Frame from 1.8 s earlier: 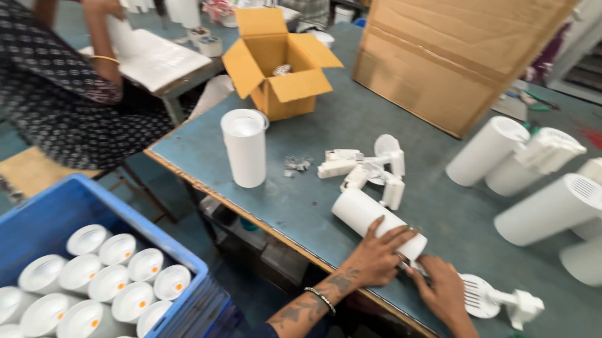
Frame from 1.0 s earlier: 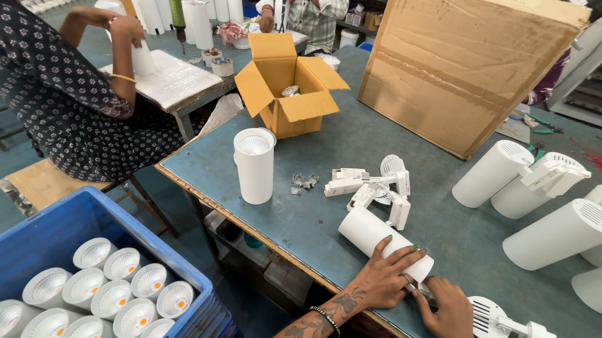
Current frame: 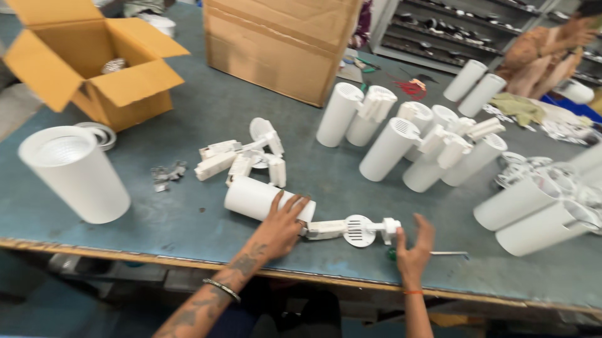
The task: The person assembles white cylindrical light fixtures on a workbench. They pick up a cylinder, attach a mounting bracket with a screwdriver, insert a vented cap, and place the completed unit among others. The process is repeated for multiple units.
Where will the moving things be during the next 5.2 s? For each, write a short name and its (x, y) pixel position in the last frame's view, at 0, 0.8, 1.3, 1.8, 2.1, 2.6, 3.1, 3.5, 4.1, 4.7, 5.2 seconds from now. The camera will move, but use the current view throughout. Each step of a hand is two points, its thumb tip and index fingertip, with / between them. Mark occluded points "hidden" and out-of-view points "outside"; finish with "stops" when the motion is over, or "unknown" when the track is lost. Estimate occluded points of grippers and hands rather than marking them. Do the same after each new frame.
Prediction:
white cylindrical light housing: (268, 202) (259, 203) (259, 205) (273, 198) (304, 207) (303, 207) (301, 207) (300, 210) (305, 208) stops
white vented cap with mounting bracket and driver: (360, 230) (357, 229) (357, 230) (392, 175) (378, 116) (350, 123) (319, 167) (319, 186) (324, 190) (321, 190) (318, 189)
left hand: (294, 237)/(296, 229) (294, 230)/(296, 218) (285, 231)/(317, 192) (298, 216)/(297, 162) (326, 211)/(295, 156) (317, 166)/(308, 115) (309, 180)/(307, 168) (311, 212)/(296, 155) (320, 218)/(303, 167) (320, 220)/(303, 169) (320, 220)/(295, 167)
right hand: (399, 225)/(416, 211) (373, 232)/(388, 222) (375, 234)/(386, 223) (416, 183)/(433, 169) (403, 121)/(421, 92) (376, 130)/(383, 96) (338, 161)/(325, 146) (325, 200)/(306, 192) (324, 230)/(321, 202) (321, 231)/(325, 200) (324, 223)/(326, 188)

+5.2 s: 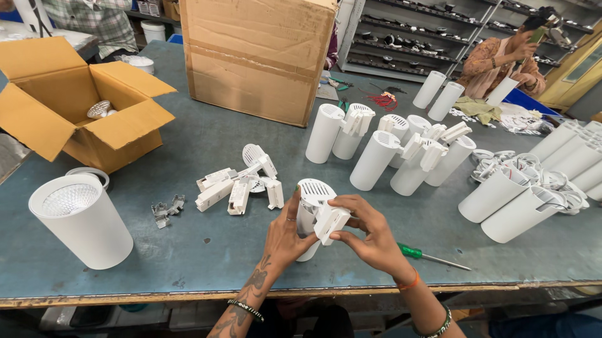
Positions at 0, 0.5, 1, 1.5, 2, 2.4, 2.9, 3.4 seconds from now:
white vented cap with mounting bracket and driver: (323, 205) (322, 205) (332, 211) (329, 210) (330, 215) (327, 215) (319, 223) (304, 223)
left hand: (322, 234)/(294, 186) (323, 235)/(296, 189) (331, 236)/(296, 194) (331, 236)/(300, 198) (328, 237)/(303, 196) (323, 236)/(314, 199) (310, 243)/(302, 205) (303, 245)/(294, 202)
right hand: (332, 236)/(329, 203) (332, 237)/(326, 202) (346, 246)/(342, 213) (343, 250)/(334, 219) (343, 252)/(334, 226) (335, 248)/(338, 215) (329, 249)/(333, 205) (294, 245)/(313, 212)

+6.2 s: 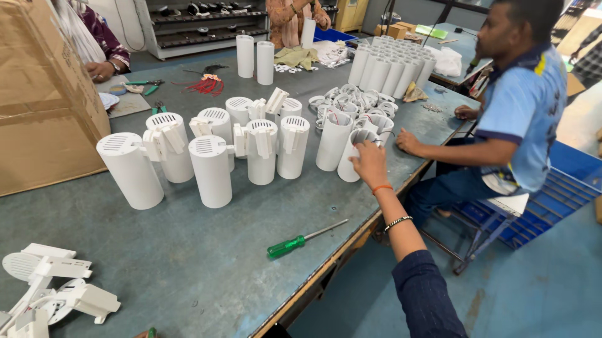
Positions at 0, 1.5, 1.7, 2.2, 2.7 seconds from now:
white cylindrical light housing: (356, 157) (176, 301) (184, 300) (181, 310) outside
right hand: (346, 156)/(353, 142) (236, 249)/(223, 251) (241, 247)/(227, 251) (238, 250)/(222, 256) (203, 300)/(191, 284)

